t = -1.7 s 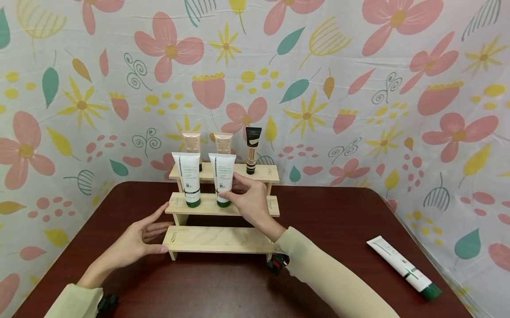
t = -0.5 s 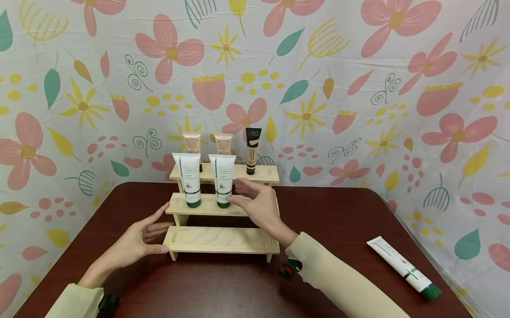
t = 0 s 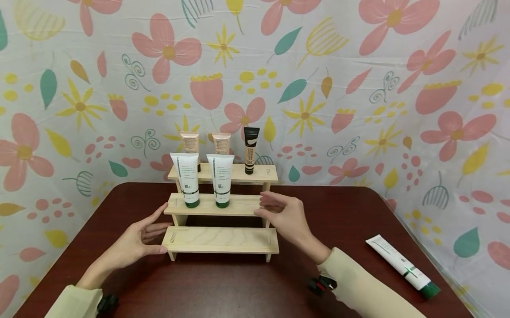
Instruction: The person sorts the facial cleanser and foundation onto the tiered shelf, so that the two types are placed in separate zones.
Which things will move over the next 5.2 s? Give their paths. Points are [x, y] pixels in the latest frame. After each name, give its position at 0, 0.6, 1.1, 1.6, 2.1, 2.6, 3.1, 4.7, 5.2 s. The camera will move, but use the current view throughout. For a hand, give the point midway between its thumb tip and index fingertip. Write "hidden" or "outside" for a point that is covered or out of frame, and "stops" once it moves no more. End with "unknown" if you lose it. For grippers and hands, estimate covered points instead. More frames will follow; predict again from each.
white cleanser tube with green cap: [402, 265] [402, 265] [402, 265] [402, 265] [402, 265] [402, 265] [402, 265] hidden [392, 266]
right hand: [266, 202] [308, 218] [338, 229] [368, 235] [388, 241] [403, 252] [411, 258] unknown

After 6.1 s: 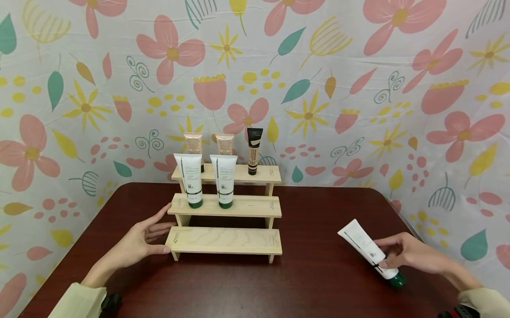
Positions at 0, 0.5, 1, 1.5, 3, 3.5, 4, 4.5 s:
white cleanser tube with green cap: [371, 253] [354, 242] [336, 232] [321, 224] [273, 184] [261, 181] stops
right hand: [385, 251] [367, 242] [349, 235] [332, 228] [281, 190] [272, 186] [266, 185] [267, 185]

